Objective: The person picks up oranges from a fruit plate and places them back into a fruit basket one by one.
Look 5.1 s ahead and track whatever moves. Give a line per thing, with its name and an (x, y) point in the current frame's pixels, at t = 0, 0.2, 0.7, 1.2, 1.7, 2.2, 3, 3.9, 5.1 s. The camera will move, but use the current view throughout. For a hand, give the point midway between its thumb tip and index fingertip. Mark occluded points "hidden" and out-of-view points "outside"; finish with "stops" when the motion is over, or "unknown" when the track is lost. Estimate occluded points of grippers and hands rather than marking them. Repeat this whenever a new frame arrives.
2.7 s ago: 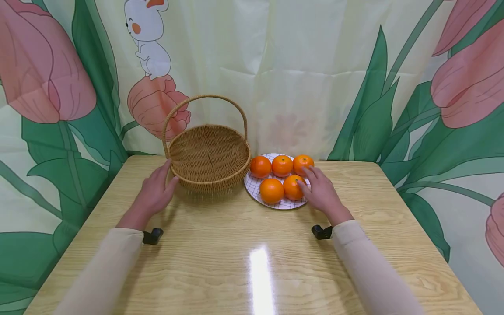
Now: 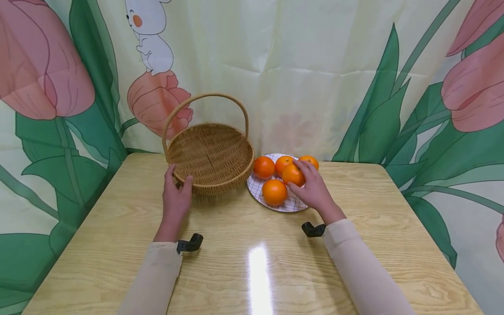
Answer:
orange: (293, 175) (293, 173) (285, 165) (268, 156) (250, 153) (233, 160) (222, 172) (220, 179) (207, 176)
right hand: (294, 173) (293, 170) (284, 162) (268, 154) (250, 152) (235, 155) (224, 166) (221, 173) (242, 164)

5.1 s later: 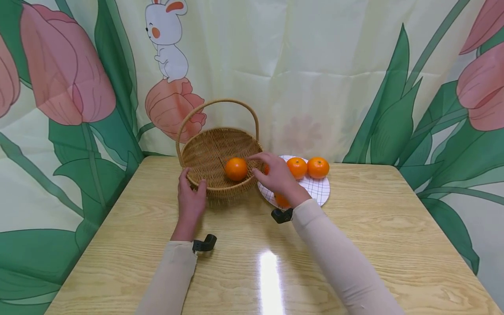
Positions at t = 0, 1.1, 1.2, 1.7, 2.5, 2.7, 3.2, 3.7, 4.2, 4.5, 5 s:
orange: (283, 198) (283, 198) (283, 198) (283, 198) (280, 193) (279, 193) (280, 192) (279, 188) (278, 185) (276, 182) (271, 178)
right hand: (253, 164) (277, 178) (278, 180) (279, 187) (276, 190) (275, 190) (276, 189) (276, 186) (275, 182) (273, 179) (269, 174)

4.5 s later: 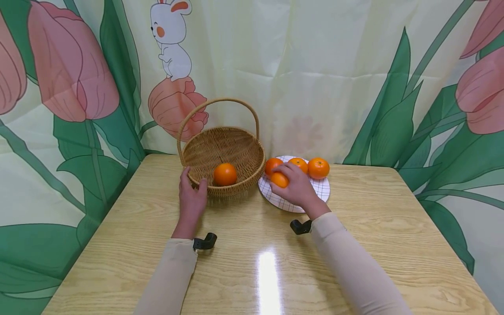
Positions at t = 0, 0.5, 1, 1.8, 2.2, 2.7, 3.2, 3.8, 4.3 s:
orange: (280, 179) (276, 175) (272, 169) (258, 161) (252, 159) (246, 160) (240, 163) (236, 168) (234, 172)
right hand: (275, 179) (270, 174) (266, 168) (252, 158) (246, 155) (239, 156) (235, 160) (230, 168) (229, 173)

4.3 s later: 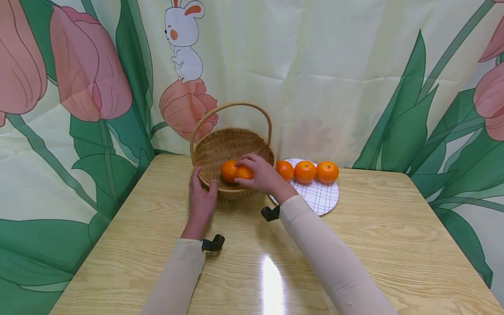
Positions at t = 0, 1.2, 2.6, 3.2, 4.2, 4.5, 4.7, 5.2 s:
orange: (245, 174) (235, 180) stops
reddish orange: (284, 171) (284, 171) (283, 170) (281, 170) (282, 169) (284, 168) (286, 167) (291, 163)
right hand: (237, 174) (254, 170) (280, 167) (278, 168) (280, 169) (283, 168) (284, 167) (288, 163)

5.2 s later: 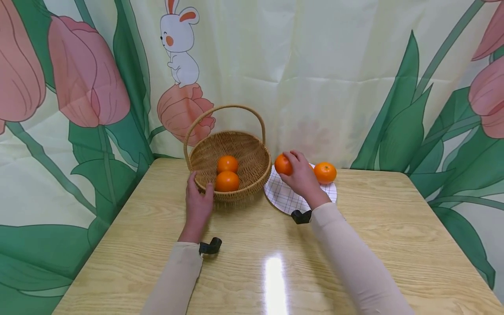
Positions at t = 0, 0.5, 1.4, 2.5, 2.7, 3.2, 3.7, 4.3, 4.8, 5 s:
reddish orange: (284, 164) (286, 158) (280, 154) (261, 156) (259, 158) (254, 162) (252, 167) (244, 177) stops
right hand: (284, 164) (286, 158) (280, 154) (261, 157) (258, 159) (253, 163) (251, 167) (254, 170) (272, 164) (278, 165)

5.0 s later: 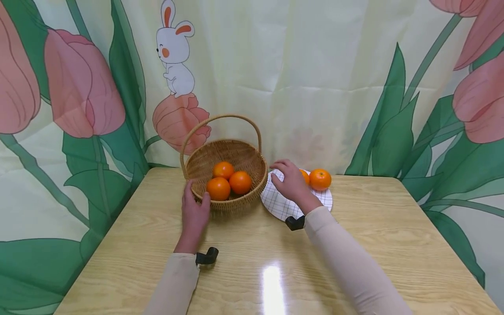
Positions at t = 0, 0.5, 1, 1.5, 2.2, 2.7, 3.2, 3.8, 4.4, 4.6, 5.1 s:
orange: (303, 178) (303, 178) (303, 178) (293, 178) (293, 180) (294, 178) (292, 180) (288, 182) (283, 181) (282, 180) (279, 179)
right hand: (273, 171) (281, 172) (287, 172) (290, 173) (291, 179) (292, 179) (290, 181) (287, 182) (284, 180) stops

